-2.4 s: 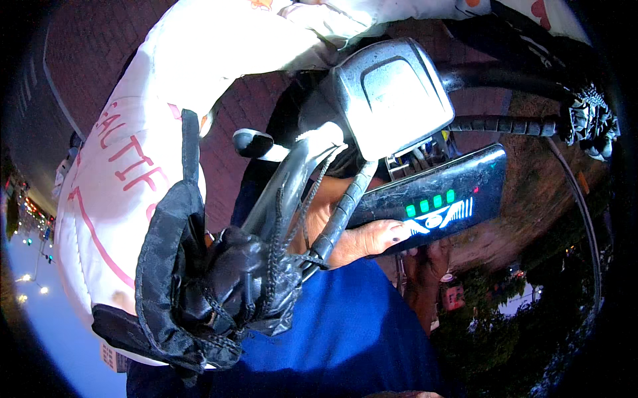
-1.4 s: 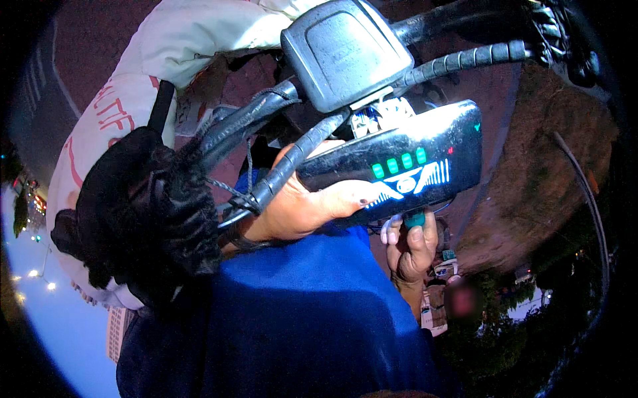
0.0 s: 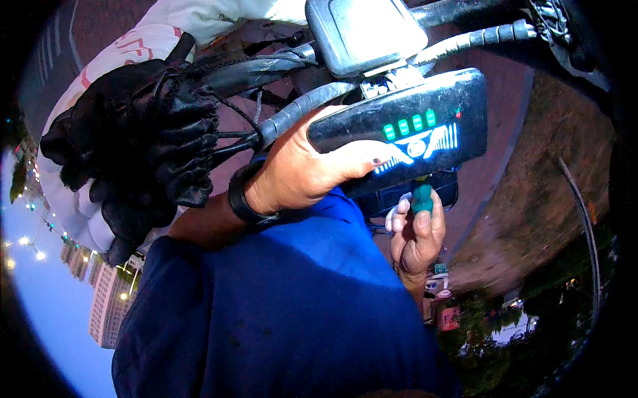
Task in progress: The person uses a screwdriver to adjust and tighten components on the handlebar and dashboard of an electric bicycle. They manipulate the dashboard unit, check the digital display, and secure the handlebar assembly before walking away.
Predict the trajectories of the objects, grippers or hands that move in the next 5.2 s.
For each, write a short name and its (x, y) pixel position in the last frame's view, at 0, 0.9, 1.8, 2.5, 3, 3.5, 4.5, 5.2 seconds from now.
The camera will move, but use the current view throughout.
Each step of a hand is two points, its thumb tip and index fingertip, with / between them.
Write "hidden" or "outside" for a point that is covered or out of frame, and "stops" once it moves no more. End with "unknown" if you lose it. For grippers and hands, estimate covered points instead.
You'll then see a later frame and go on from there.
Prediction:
green and yellow screwdriver: (422, 191) (433, 204) (438, 211) (442, 210) (436, 211) (427, 185) (412, 166) (430, 167)
black dashboard display unit: (404, 131) (410, 133) (418, 137) (413, 133) (410, 128) (407, 118) (361, 84) (400, 88)
left hand: (361, 158)/(367, 129) (373, 160)/(384, 119) (378, 174)/(389, 122) (376, 166)/(391, 138) (375, 145)/(392, 138) (360, 130)/(388, 116) (290, 69)/(335, 69) (351, 81)/(372, 63)
right hand: (429, 213)/(420, 181) (421, 218)/(438, 189) (438, 228)/(443, 197) (439, 215)/(443, 199) (431, 215)/(435, 201) (429, 210)/(428, 199) (424, 208)/(418, 187) (427, 189)/(448, 174)

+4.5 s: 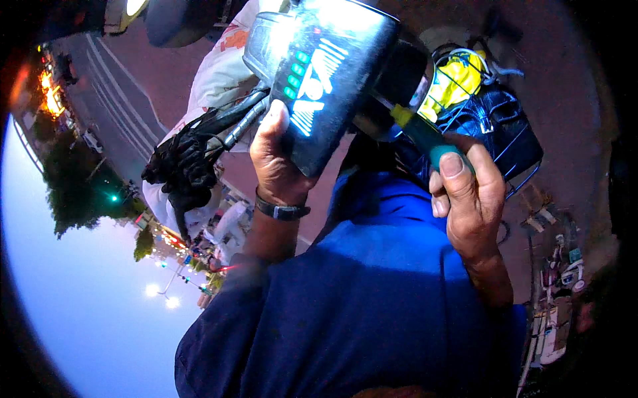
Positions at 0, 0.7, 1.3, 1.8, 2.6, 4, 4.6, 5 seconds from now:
green and yellow screwdriver: (411, 121) (431, 113) (467, 87) (452, 72) (449, 125) (531, 223) stops
black dashboard display unit: (324, 80) (361, 46) (398, 5) outside (345, 17) outside outside outside
left hand: (255, 102)/(303, 81) (292, 86)/(317, 60) (314, 69)/(340, 43) (310, 67)/(332, 50) (255, 103)/(284, 73) (324, 21)/outside (397, 25)/outside (398, 20)/outside
right hand: (440, 160)/(442, 142) (445, 139)/(456, 109) (465, 100)/(468, 65) (453, 89)/(457, 56) (457, 149)/(453, 138) (525, 243)/(530, 227) stops

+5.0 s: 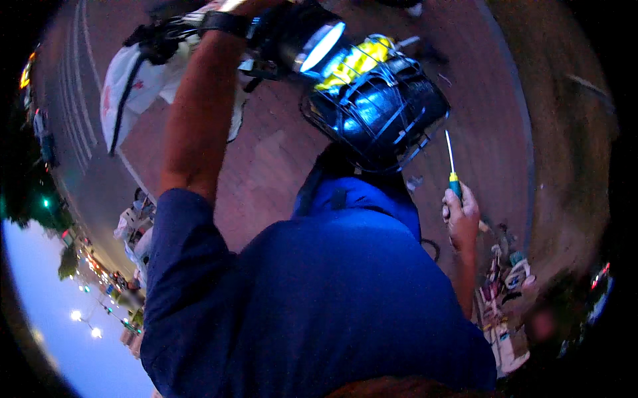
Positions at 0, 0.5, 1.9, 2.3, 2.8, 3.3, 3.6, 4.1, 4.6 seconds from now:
green and yellow screwdriver: (454, 177) (464, 169) (456, 102) (455, 101) (457, 105) (459, 106) (459, 106) (464, 118) (490, 151)
black dashboard display unit: outside outside (265, 4) stops
left hand: outside (314, 3)/outside (380, 49)/(376, 50) (382, 46)/(378, 47) (380, 46)/(376, 47) (380, 47)/(376, 48) (381, 45)/(377, 47) (437, 97)/(438, 100) (461, 121)/(462, 119)
right hand: (450, 192)/(451, 183) (463, 178)/(459, 178) (461, 103)/(456, 109) (460, 102)/(455, 109) (462, 105)/(458, 111) (464, 106)/(459, 113) (464, 105)/(459, 114) (467, 124)/(462, 121) (497, 168)/(491, 153)

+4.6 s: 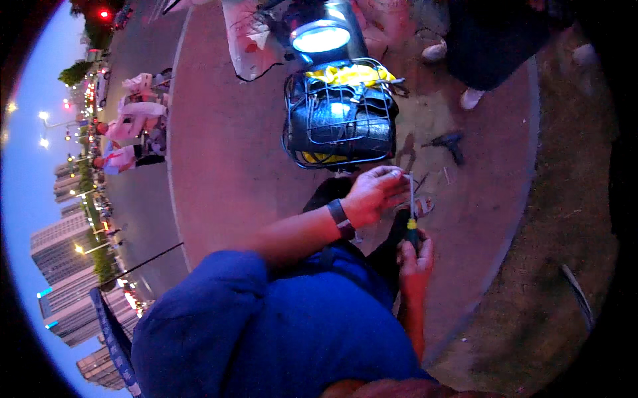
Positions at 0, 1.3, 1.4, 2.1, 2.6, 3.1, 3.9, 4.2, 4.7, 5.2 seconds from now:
green and yellow screwdriver: (412, 224) (306, 92) (308, 83) (316, 75) (323, 71) (306, 51) (312, 29) (312, 27) stops
left hand: (397, 172)/(403, 173) (280, 39)/(292, 37) (288, 32)/(300, 31) (296, 17)/(310, 20) (285, 17)/outside (282, 4)/outside stops
right hand: (406, 243)/(413, 229) (302, 110)/(312, 103) (304, 100)/(314, 93) (308, 90)/(322, 80) (314, 86)/(327, 78) (301, 66)/(313, 59) (307, 43)/(319, 37) (308, 41)/(322, 36) (308, 39)/(320, 35) (310, 37)/(323, 30)

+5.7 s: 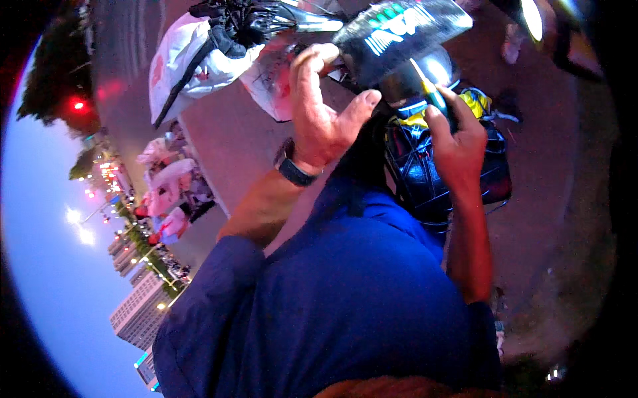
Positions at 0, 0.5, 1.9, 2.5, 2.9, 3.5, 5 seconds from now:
green and yellow screwdriver: (430, 89) (467, 143) hidden (468, 138) (471, 140) hidden (496, 112)
black dashboard display unit: (399, 35) (401, 37) (414, 46) stops
left hand: (365, 86)/(335, 48) (373, 44)/(390, 38) (401, 69)/(404, 53) (404, 67)/(399, 51) (405, 68)/(400, 44) (406, 72)/(390, 39) (402, 81)/(393, 51)
right hand: (432, 110)/(437, 91) (454, 142)/(468, 133) (453, 144)/(468, 126) (453, 142)/(466, 122) (455, 139)/(472, 121) (451, 136)/(464, 121) (486, 123)/(492, 100)

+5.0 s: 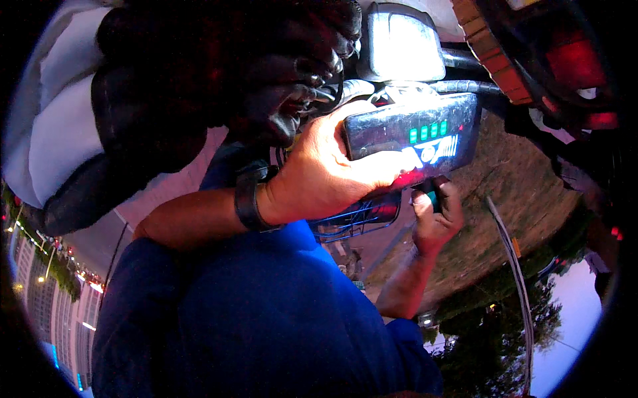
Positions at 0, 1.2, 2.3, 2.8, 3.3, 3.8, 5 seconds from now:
black dashboard display unit: (414, 141) (418, 143) (418, 145) (420, 144) (417, 146) (431, 128) (414, 133)
left hand: (386, 169)/(390, 124) (385, 173)/(382, 105) (385, 176)/(380, 110) (387, 180)/(386, 138) (380, 178)/(377, 124) (396, 163)/(391, 98) (400, 165)/(373, 96)
right hand: (418, 197)/(431, 179) (420, 199)/(429, 180) (423, 199)/(428, 179) (424, 197)/(430, 176) (417, 196)/(424, 176) (427, 182)/(430, 160) (416, 175)/(418, 153)

